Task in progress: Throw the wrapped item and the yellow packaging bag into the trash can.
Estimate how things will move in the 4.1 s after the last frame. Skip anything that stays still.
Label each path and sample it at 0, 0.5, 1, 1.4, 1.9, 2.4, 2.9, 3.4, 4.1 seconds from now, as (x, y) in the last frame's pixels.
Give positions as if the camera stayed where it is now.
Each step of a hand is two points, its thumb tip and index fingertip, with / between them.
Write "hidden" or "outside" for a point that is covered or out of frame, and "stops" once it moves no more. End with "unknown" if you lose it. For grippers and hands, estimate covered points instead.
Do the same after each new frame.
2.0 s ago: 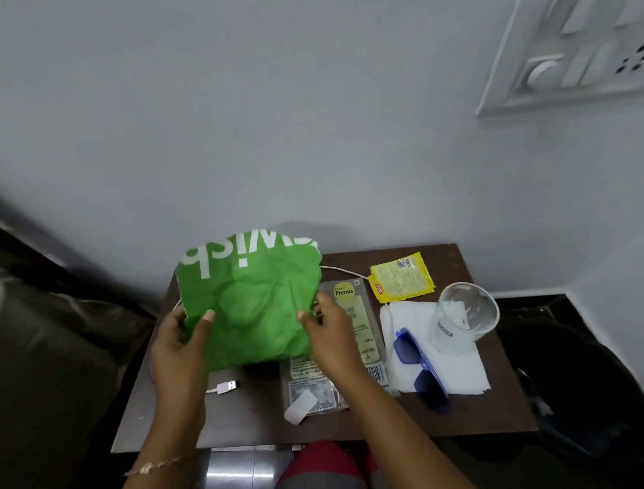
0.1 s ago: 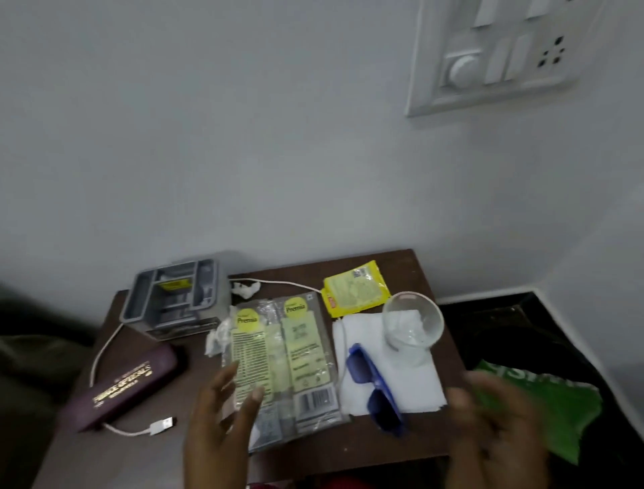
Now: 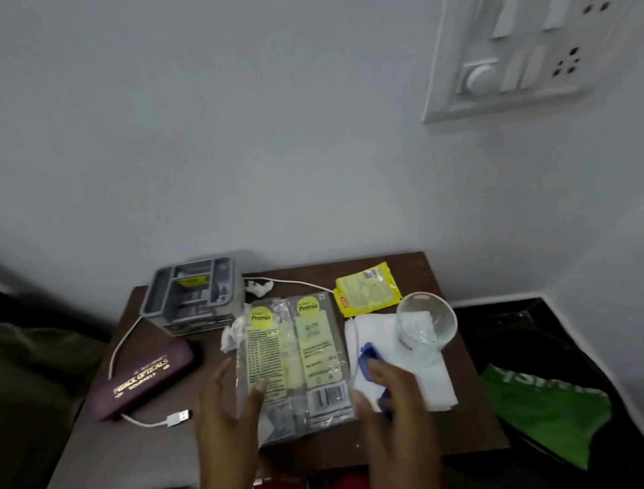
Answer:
clear plastic bag with yellow labels: (292, 365) (281, 357) (280, 353) (609, 345) (558, 388) (538, 396) stops
small yellow packet: (366, 289) (366, 289) (366, 289) (366, 289) (366, 289) (366, 289) (366, 289) (362, 287) (319, 352)
left hand: (264, 384)/(235, 361) (245, 374)/(253, 362) (238, 410)/(237, 380) (521, 374)/(526, 351) (533, 406)/(500, 360) (547, 424)/(527, 370) (324, 356)/(315, 335) (313, 311)/(328, 315) (287, 356)/(281, 336)
right hand: (349, 391)/(359, 358) (308, 391)/(310, 365) (355, 389)/(358, 360) outside (602, 427)/(613, 419) (572, 438)/(590, 427) (357, 391)/(356, 372) (324, 323)/(335, 293) (326, 398)/(340, 361)

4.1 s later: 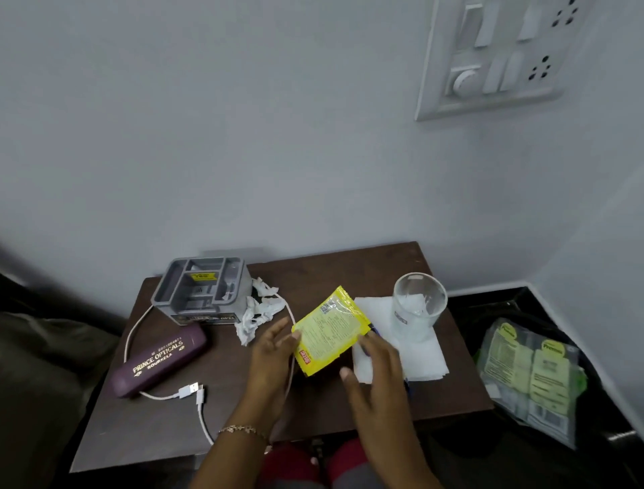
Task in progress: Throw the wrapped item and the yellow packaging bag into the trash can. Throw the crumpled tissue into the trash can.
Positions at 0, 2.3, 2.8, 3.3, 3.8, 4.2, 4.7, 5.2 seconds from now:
small yellow packet: (330, 330) (501, 356) stops
large crumpled white tissue: (258, 316) (258, 316) (257, 308) (263, 349) (255, 364) (257, 358) (263, 366) (265, 367)
small crumpled white tissue: (265, 288) (265, 288) (265, 288) (265, 288) (265, 288) (265, 288) (262, 285) (282, 341)
left hand: (300, 335)/(293, 319) (319, 362)/(318, 342) (231, 381)/(223, 361) (238, 353)/(241, 341) (236, 372)/(236, 357) (242, 368)/(246, 347) (249, 363)/(249, 355) (255, 363)/(258, 352)
right hand: (341, 366)/(351, 335) (363, 390)/(355, 394) (231, 336)/(225, 326) (250, 372)/(238, 372) (250, 366)/(237, 360) (250, 363)/(240, 358) (253, 300)/(255, 277) (280, 330)/(276, 322)

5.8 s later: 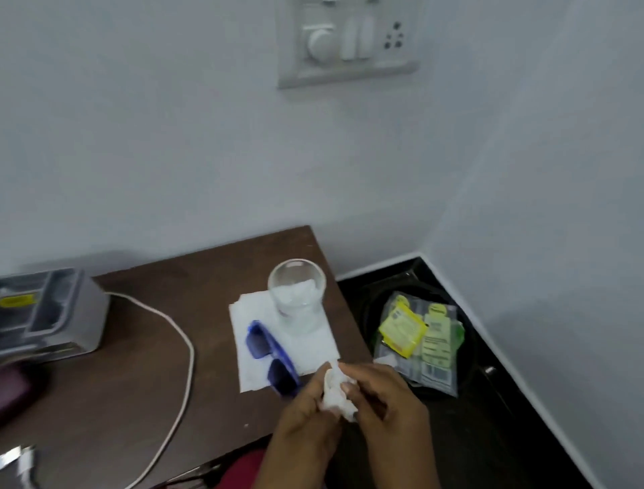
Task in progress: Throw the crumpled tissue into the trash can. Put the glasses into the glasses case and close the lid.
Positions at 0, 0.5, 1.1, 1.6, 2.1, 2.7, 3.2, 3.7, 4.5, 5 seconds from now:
large crumpled white tissue: (338, 391) (440, 325) (414, 325) stops
small crumpled white tissue: (344, 399) (451, 327) (426, 333) (426, 333) hidden hidden hidden hidden hidden hidden
maroon glasses case: (12, 388) (12, 388) (12, 388) (12, 388) outside (120, 370) (126, 391) (122, 396) (111, 397) (98, 388)
left hand: (362, 390)/(361, 356) (449, 329)/(452, 307) (420, 344)/(422, 315) (137, 407)/(124, 383) outside (48, 433)/(1, 403) (67, 448)/outside (69, 451)/(27, 409) (70, 454)/(16, 402) (57, 460)/(25, 389)
right hand: (343, 383)/(333, 364) (456, 338)/(460, 314) (444, 375)/(444, 355) (292, 386)/(275, 372) outside/(34, 358) (122, 388)/(129, 351) (137, 400)/(139, 357) (107, 409)/(108, 402) (155, 388)/(134, 357) (154, 365)/(153, 334)

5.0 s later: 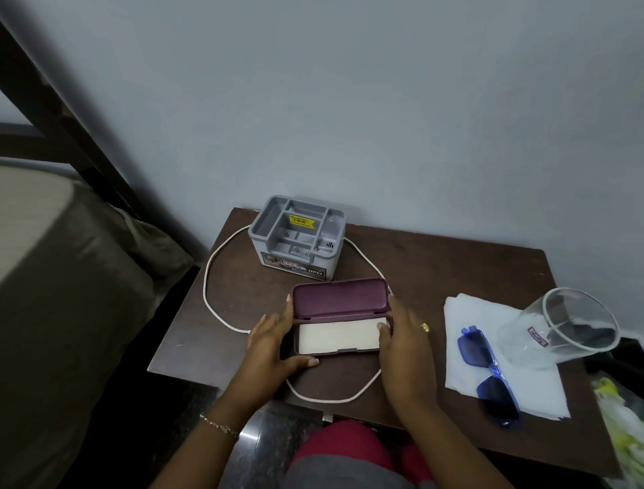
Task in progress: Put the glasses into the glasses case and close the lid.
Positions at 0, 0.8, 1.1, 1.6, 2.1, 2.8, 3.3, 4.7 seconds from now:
maroon glasses case: (341, 319) (356, 319) (356, 319) (356, 319) (356, 319) (354, 317) (354, 328) (442, 259)
blue sunglasses: (489, 374) (489, 374) (489, 374) (472, 359) (351, 334) (353, 336) (353, 336) hidden
left hand: (319, 361)/(296, 292) (374, 336)/(376, 310) (467, 325)/(467, 301) (444, 321)/(449, 316) (314, 321)/(312, 336) (301, 330)/(313, 293) (273, 322)/(304, 305) (403, 272)/(407, 245)
right hand: (384, 323)/(388, 296) (517, 397)/(530, 384) (505, 426)/(522, 406) (505, 405)/(508, 396) (399, 329)/(387, 328) (398, 336)/(391, 293) (406, 341)/(389, 307) (471, 258)/(480, 250)

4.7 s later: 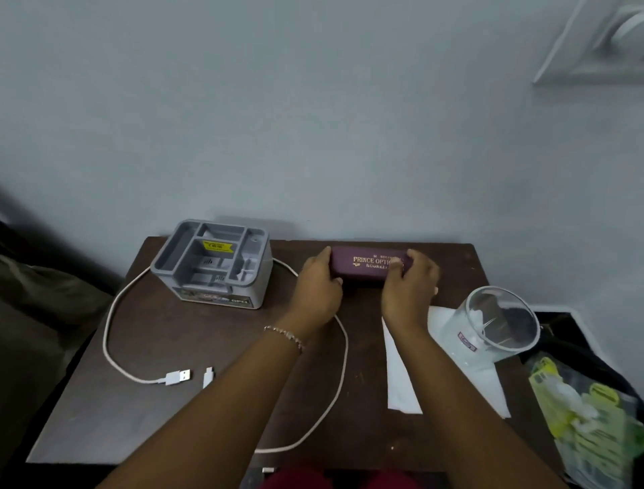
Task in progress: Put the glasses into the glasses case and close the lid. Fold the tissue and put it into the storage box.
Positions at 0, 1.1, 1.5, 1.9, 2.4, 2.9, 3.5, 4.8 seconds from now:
gray plastic storage box: (213, 262) (213, 263) (208, 293) stops
clear drinking glass: (488, 329) (488, 329) (488, 329) (488, 329) (486, 325) (460, 272) (452, 268) (452, 268)
stack of white tissues: (443, 363) (443, 363) (443, 363) (443, 363) (441, 361) (394, 380) (388, 393) outside
white tissue sheet: hidden hidden hidden hidden hidden hidden (383, 380) (397, 371)
left hand: (334, 282)/(336, 252) (151, 262)/(170, 257) (144, 312)/(151, 303) (407, 344)/(395, 297) (440, 374)/(412, 340) (380, 394)/(361, 347) (417, 435)/(385, 372) (371, 363)/(374, 349)
right hand: (398, 259)/(407, 249) (237, 278)/(254, 263) (255, 324)/(259, 307) (444, 404)/(469, 382) (453, 363)/(495, 323) (436, 299)/(472, 267) (430, 340)/(426, 327) (426, 365)/(417, 350)

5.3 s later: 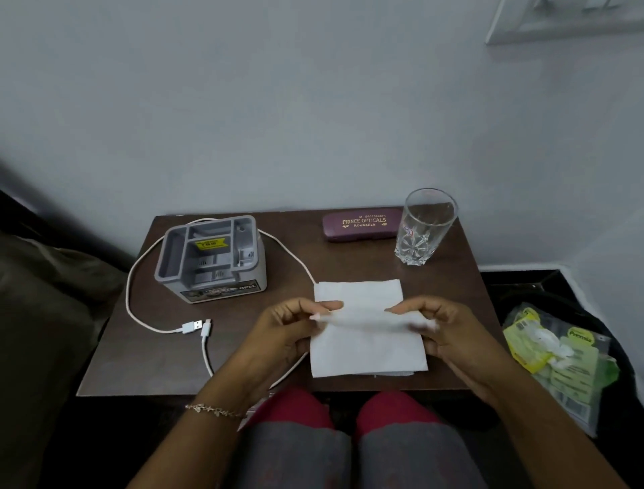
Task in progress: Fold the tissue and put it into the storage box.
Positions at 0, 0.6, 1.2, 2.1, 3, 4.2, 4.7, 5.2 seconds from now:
stack of white tissues: (366, 338) (366, 338) (366, 338) (366, 338) (366, 338) (366, 338) (355, 331) (362, 331)
white tissue sheet: (372, 320) (342, 358) (259, 283) (183, 195) (192, 214) stops
left hand: (324, 326)/(336, 319) (331, 285)/(370, 327) (258, 267)/(282, 264) (171, 176)/(173, 180) (186, 222)/(186, 213) (278, 315)/(289, 299) (402, 370)/(365, 329) (397, 361)/(359, 334)
right hand: (405, 321)/(391, 310) (373, 288)/(363, 307) (249, 316)/(257, 326) (190, 217)/(206, 211) (201, 225)/(209, 229) (390, 295)/(390, 284) (391, 288)/(391, 281) (395, 283)/(393, 281)

